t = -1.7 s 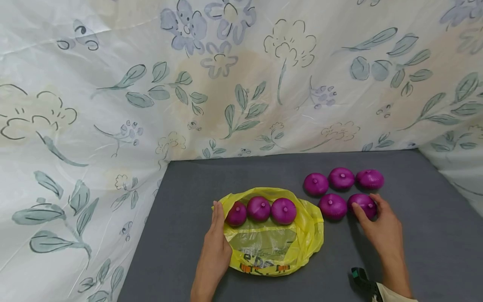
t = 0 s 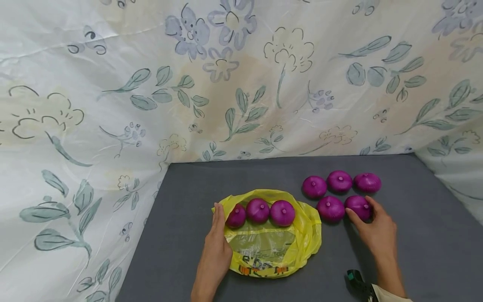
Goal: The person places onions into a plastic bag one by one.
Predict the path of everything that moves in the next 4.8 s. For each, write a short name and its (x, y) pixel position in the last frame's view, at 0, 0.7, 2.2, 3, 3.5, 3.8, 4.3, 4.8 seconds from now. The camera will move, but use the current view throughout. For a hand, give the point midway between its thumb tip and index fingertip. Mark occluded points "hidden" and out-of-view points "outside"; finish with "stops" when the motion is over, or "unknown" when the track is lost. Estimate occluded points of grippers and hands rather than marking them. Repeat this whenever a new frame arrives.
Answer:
purple onion: (358, 209) (368, 202) (332, 186) (296, 189) (272, 198) (260, 208) (249, 217) (238, 226)
right hand: (363, 204) (372, 196) (332, 184) (295, 191) (272, 200) (258, 210) (247, 220) (235, 231)

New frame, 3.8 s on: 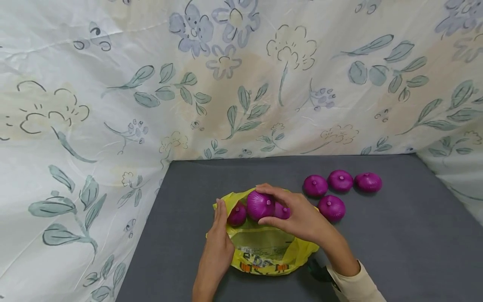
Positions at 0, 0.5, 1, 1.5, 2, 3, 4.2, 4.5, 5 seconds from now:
purple onion: (261, 206) (251, 214) (239, 223) (237, 229) (235, 233) (232, 235) (236, 234) stops
right hand: (260, 208) (248, 217) (236, 228) (234, 235) (231, 238) (228, 237) (268, 200) (285, 186) (315, 170)

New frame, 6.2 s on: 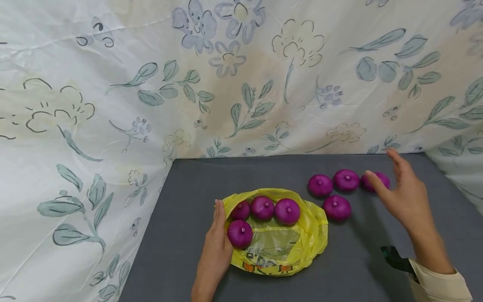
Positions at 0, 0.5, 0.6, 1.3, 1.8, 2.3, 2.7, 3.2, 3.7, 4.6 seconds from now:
right hand: (383, 161) (389, 169) (391, 170) (395, 174) (390, 178) (385, 179) (381, 179) (382, 179) (382, 182) (385, 177)

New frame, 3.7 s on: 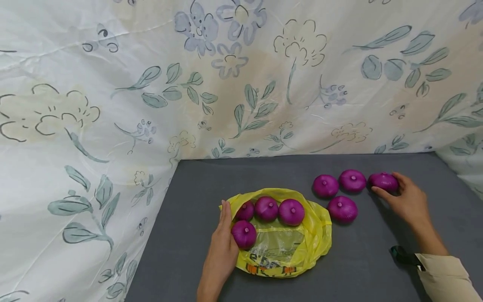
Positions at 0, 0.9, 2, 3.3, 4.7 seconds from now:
purple onion: (383, 183) (386, 177) (371, 177) (340, 183) (308, 201)
right hand: (389, 180) (392, 175) (375, 175) (342, 184) (309, 204)

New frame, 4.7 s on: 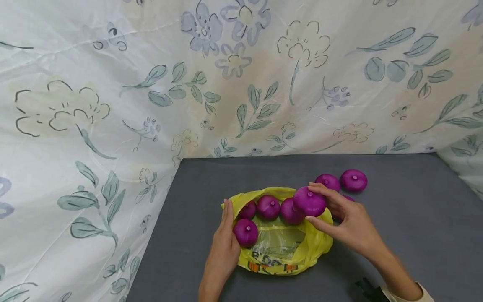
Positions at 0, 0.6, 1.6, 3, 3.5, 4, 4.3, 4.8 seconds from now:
purple onion: (309, 201) (292, 213) (273, 228) (268, 234) stops
right hand: (311, 205) (294, 216) (274, 231) (268, 235) (267, 235) (275, 226) (286, 216) (305, 204)

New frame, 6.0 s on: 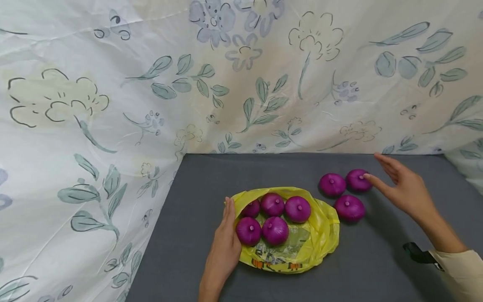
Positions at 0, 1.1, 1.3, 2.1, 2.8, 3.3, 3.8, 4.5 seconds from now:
purple onion: (358, 180) (358, 180) (358, 180) (361, 179) (368, 179) (369, 179) (365, 182) (353, 187)
right hand: (375, 166) (363, 177) (363, 178) (364, 179) (371, 179) (373, 178) (368, 180) (354, 187)

